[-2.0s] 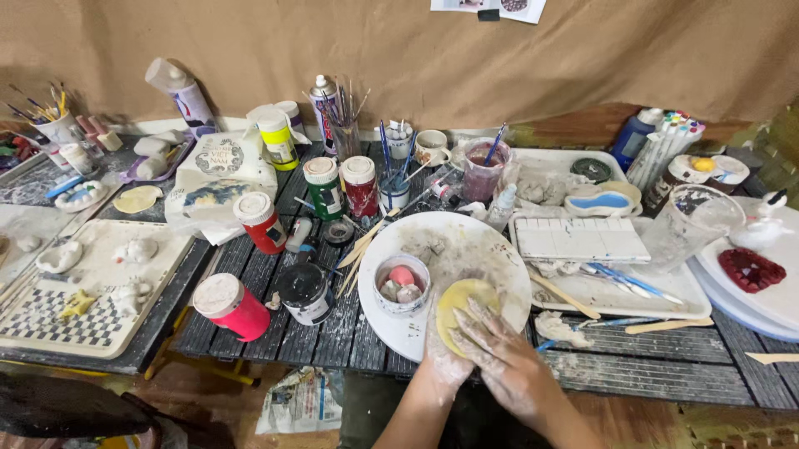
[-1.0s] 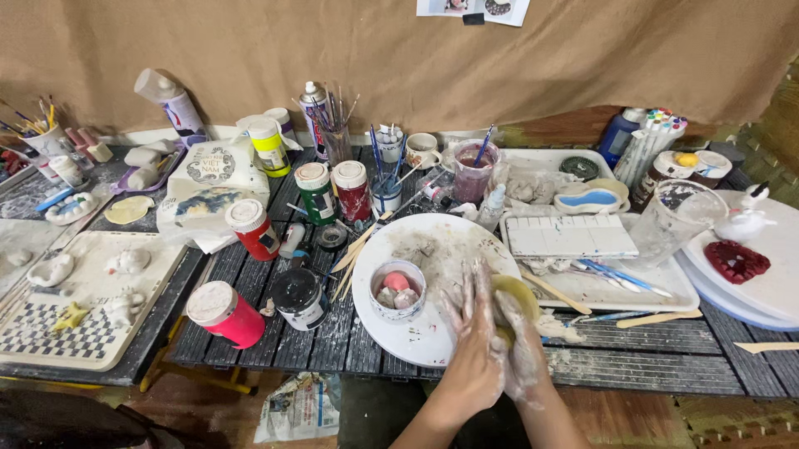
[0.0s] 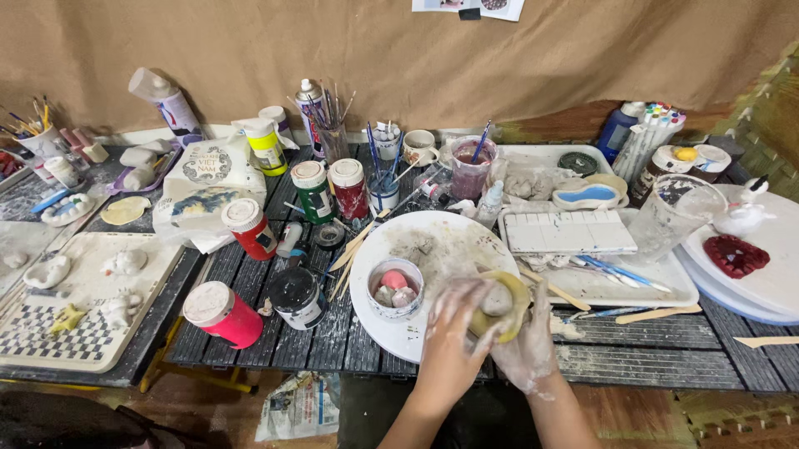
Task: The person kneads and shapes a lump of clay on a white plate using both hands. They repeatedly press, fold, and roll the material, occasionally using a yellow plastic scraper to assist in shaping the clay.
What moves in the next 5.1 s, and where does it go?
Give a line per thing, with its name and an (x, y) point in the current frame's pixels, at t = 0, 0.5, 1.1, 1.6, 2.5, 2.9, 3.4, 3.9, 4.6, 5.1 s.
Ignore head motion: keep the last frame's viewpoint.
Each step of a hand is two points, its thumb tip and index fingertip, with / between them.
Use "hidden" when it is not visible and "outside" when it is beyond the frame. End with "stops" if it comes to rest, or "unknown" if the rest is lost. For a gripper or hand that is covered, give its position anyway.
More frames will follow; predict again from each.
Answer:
round yellow scraper pad: (502, 308) (505, 305) (509, 300) (552, 274) stops
grey lump of clay: (496, 298) (491, 292) (462, 282) (447, 303) (441, 316) (446, 331) (446, 331) (432, 305) hidden hidden
blue-and-white ceramic bowl: (395, 288) (395, 288) (395, 288) (395, 288) (395, 288) (395, 288) (390, 242) (443, 244) (431, 282) (430, 287)
left hand: (504, 328)/(488, 280) (485, 313)/(477, 274) (457, 309)/(446, 267) (441, 333)/(441, 296) (385, 289)/(377, 262) (374, 286)/(357, 264) (389, 300)/(354, 278) (452, 322)/(418, 272) (416, 265)/(427, 250) (414, 276)/(414, 247)
right hand: (539, 284)/(481, 276) (532, 285)/(496, 268) (548, 282)/(515, 270) (542, 271)/(559, 243) (438, 312)/(435, 297) (423, 291)/(416, 271) (382, 271)/(380, 215) (435, 279)/(425, 214) (429, 315)/(419, 261) (424, 313)/(415, 265)

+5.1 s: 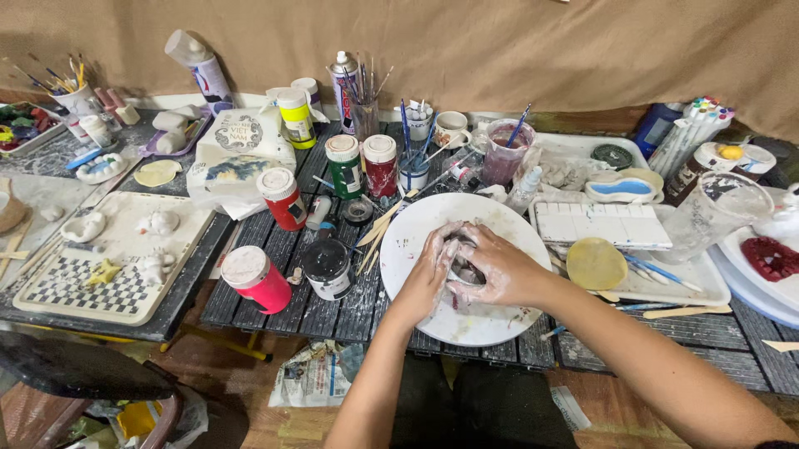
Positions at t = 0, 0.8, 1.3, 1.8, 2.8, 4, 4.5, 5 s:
blue-and-white ceramic bowl: (466, 264) (461, 269) (461, 273) (453, 277) (453, 276) (473, 269) (488, 256) (501, 240)
left hand: (451, 253)/(451, 225) (450, 256)/(447, 227) (407, 265)/(375, 240) (405, 249)/(389, 229) (417, 285)/(394, 258) (458, 320)/(427, 292) (444, 318)/(417, 284) (443, 308)/(410, 277)
right hand: (457, 291)/(449, 244) (454, 295)/(450, 247) (455, 299)/(438, 259) (449, 304)/(429, 262) (443, 293)/(440, 246) (455, 282)/(458, 239) (476, 264)/(467, 231) (497, 237)/(490, 206)

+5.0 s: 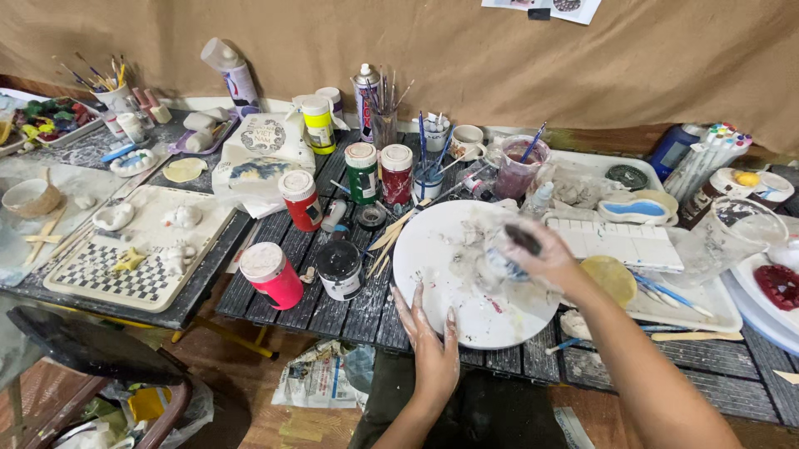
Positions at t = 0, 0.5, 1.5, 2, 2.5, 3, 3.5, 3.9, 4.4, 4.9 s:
grey lump of clay: hidden (505, 259) (475, 281) (469, 273) (469, 278) (465, 273) (464, 280) (463, 268) (501, 284) (503, 290)
blue-and-white ceramic bowl: (512, 252) (535, 246) (472, 233) (474, 236) (509, 197) (468, 194) (431, 204) (447, 205) stops
left hand: (451, 315)/(421, 283) (468, 305)/(435, 270) (448, 262)/(443, 247) (447, 261)/(456, 251) (447, 261)/(476, 261) (470, 283)/(466, 255) (479, 302)/(468, 256) (480, 283)/(463, 244) (515, 314)/(503, 253) (471, 299)/(463, 262)
right hand: (508, 250)/(503, 218) (546, 213)/(514, 217) (457, 235)/(451, 207) (458, 248)/(445, 214) (496, 191)/(478, 173) (454, 210)/(449, 178) (418, 221)/(423, 183) (466, 195)/(459, 169) (533, 287)/(527, 259) (503, 307)/(505, 275)

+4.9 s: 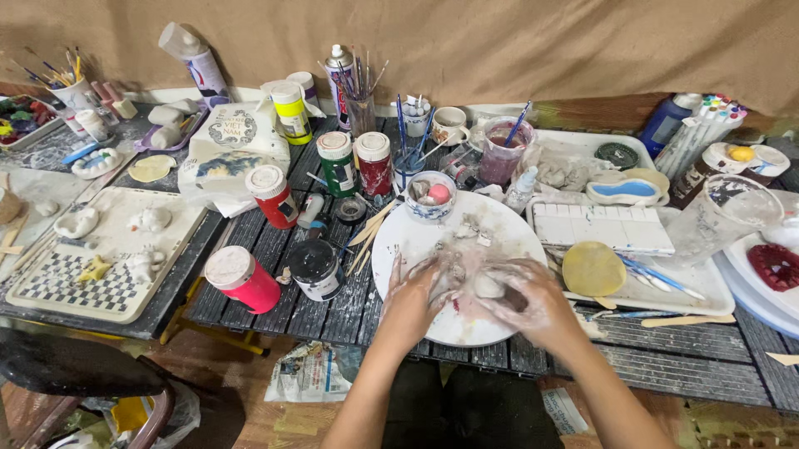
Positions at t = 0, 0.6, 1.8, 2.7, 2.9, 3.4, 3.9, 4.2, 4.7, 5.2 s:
grey lump of clay: (488, 286) (494, 280) (521, 298) (455, 274) (455, 282) (459, 293) (475, 279) (475, 279) (469, 277) (472, 273)
left hand: (454, 298)/(444, 259) (450, 303)/(445, 264) (433, 295)/(434, 258) (426, 288)/(426, 246) (426, 286)/(424, 249) (430, 283)/(428, 253) (454, 285)/(452, 263) (458, 284)/(462, 261) (465, 275)/(466, 260) (481, 276)/(470, 258)
right hand: (488, 305)/(489, 272) (476, 286)/(480, 255) (497, 299)/(499, 270) (459, 295)/(451, 268) (460, 305)/(450, 274) (463, 313)/(462, 279) (498, 268)/(479, 268) (491, 275)/(477, 264) (494, 287)/(486, 265) (501, 275)/(488, 260)

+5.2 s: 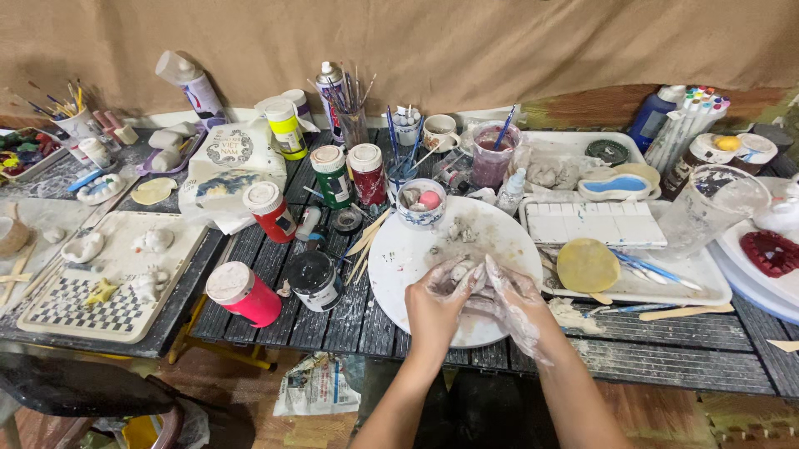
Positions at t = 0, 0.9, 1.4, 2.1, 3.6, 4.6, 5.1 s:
grey lump of clay: (466, 276) (476, 276) (476, 292) (474, 285) (482, 276) (463, 289) (484, 282)
left hand: (474, 278)/(463, 262) (467, 276)/(466, 260) (471, 287)/(478, 276) (467, 281)/(457, 246) (484, 303)/(458, 254) (434, 267)/(455, 240) (475, 274)/(458, 239)
right hand: (494, 276)/(482, 263) (483, 271)/(478, 259) (479, 287)/(474, 273) (505, 272)/(476, 263) (503, 263)/(478, 247) (475, 288)/(464, 274) (500, 273)/(497, 226)

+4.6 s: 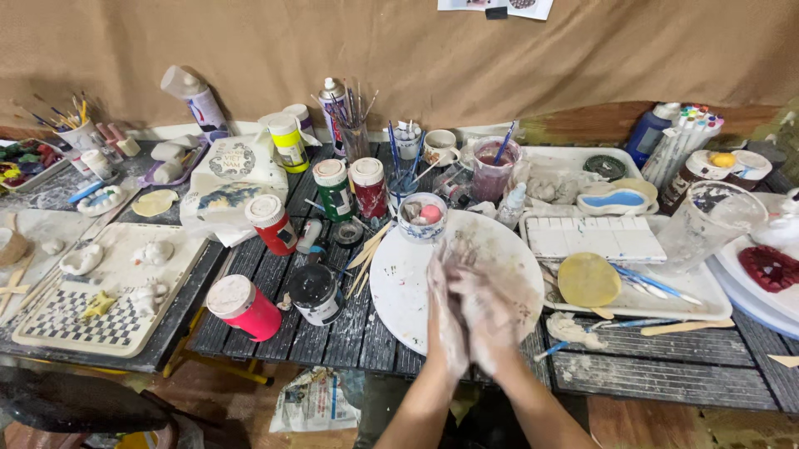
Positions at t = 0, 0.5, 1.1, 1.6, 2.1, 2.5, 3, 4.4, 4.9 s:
grey lump of clay: (459, 297) (480, 290) (482, 301) (461, 304) (464, 309) (478, 299) (503, 294) (481, 291) (470, 300)
left hand: (430, 275)/(451, 248) (471, 282)/(454, 246) (431, 280)/(424, 258) (455, 280)/(444, 254) (441, 280)/(454, 255) (462, 287)/(421, 258) (425, 288)/(433, 261) (431, 301)/(425, 254) (410, 280)/(397, 253)
right hand: (471, 296)/(460, 281) (495, 281)/(492, 234) (502, 271)/(489, 273) (466, 298)/(462, 256) (486, 292)/(480, 253) (468, 300)/(463, 269) (472, 290)/(487, 288) (468, 279)/(466, 254) (452, 295)/(450, 263)

